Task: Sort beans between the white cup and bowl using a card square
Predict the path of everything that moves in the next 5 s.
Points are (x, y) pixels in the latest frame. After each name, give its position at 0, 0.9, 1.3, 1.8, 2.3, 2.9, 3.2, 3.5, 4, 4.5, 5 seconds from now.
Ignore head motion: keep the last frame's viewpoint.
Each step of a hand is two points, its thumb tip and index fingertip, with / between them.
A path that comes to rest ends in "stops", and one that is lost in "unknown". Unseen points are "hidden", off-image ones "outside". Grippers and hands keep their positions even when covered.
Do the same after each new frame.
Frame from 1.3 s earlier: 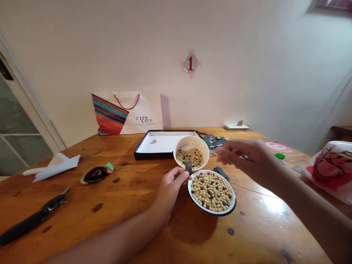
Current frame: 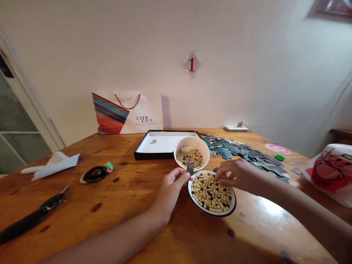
right hand: (221, 180)/(218, 183) (220, 178)/(216, 182) (217, 177)/(217, 183) (217, 177)/(216, 182) (217, 178)/(215, 182) (217, 176)/(214, 182) (220, 171)/(209, 171) (223, 178)/(209, 174) (202, 154)/(197, 157) (191, 160)/(187, 163) (196, 157)/(194, 159)

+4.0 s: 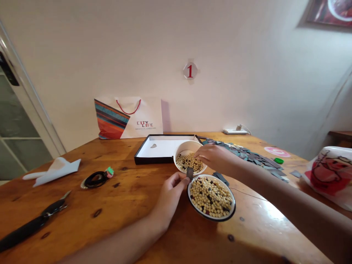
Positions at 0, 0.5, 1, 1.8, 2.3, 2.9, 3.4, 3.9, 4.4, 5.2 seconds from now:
left hand: (190, 178)/(191, 182) (189, 179)/(192, 182) (189, 176)/(191, 183) (194, 180)/(198, 176) (190, 177)/(194, 172) (193, 178)/(191, 180) (194, 180)/(191, 183) (195, 181)/(195, 178) (194, 181)/(196, 173) (195, 182)/(200, 173)
right hand: (201, 158)/(196, 161) (191, 164)/(186, 167) (195, 162)/(193, 163) (192, 177)/(187, 175) (192, 176)/(189, 177) (192, 177)/(190, 177) (194, 176)/(191, 178) (195, 176)/(193, 178) (195, 177)/(195, 180) (197, 176)/(198, 179)

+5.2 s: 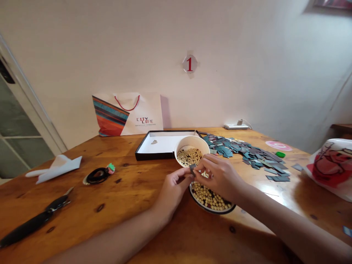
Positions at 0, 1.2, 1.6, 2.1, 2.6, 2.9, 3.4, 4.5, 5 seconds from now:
left hand: (196, 176)/(200, 168) (197, 175)/(201, 167) (197, 176)/(202, 171) (197, 175)/(201, 168) (197, 175)/(201, 169) (198, 176)/(203, 171) (197, 175)/(201, 170) (197, 175)/(199, 177) (196, 173)/(197, 178)

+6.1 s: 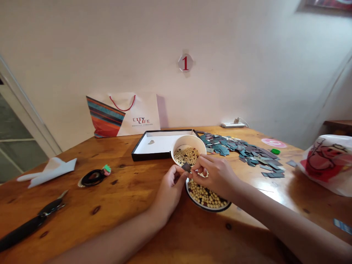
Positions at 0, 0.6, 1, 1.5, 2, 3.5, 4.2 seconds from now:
left hand: (190, 171)/(188, 176) (191, 171)/(189, 176) (192, 173)/(191, 177) (192, 173)/(191, 177) (192, 173)/(190, 177) (193, 173)/(192, 173) (194, 175)/(196, 167)

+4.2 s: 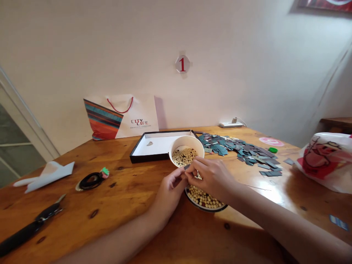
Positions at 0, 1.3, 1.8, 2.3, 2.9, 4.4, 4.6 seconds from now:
left hand: (191, 176)/(194, 168) (192, 176)/(194, 168) (192, 175)/(194, 167) (192, 176)/(195, 168) (191, 174)/(194, 167) (190, 173)/(189, 179) (189, 172)/(188, 178)
right hand: (191, 171)/(193, 173) (196, 164)/(197, 166) (197, 166)/(198, 167) (196, 170)/(197, 171) (198, 171)/(198, 171) (194, 173)/(195, 175) (194, 174)/(195, 175)

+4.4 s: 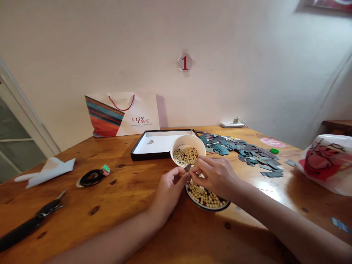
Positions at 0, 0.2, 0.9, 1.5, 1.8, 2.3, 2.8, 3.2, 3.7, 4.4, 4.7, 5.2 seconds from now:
left hand: (192, 172)/(191, 178) (190, 171)/(189, 177) (189, 171)/(189, 176) (188, 171)/(187, 175) (188, 171)/(186, 176) (187, 170)/(184, 174) (187, 171)/(184, 174) (185, 169)/(184, 171) (185, 168)/(184, 172) (185, 170)/(185, 172) (186, 169)/(184, 173) (190, 172)/(188, 172)
right hand: (195, 172)/(197, 174) (196, 173)/(197, 174) (196, 173)/(197, 174) (196, 173)/(196, 173) (195, 169)/(197, 171) (196, 171)/(197, 171) (198, 174)/(198, 175) (206, 160)/(208, 162) (191, 151)/(188, 152) (184, 158)/(185, 161) (188, 154)/(187, 157) (195, 169)/(197, 174)

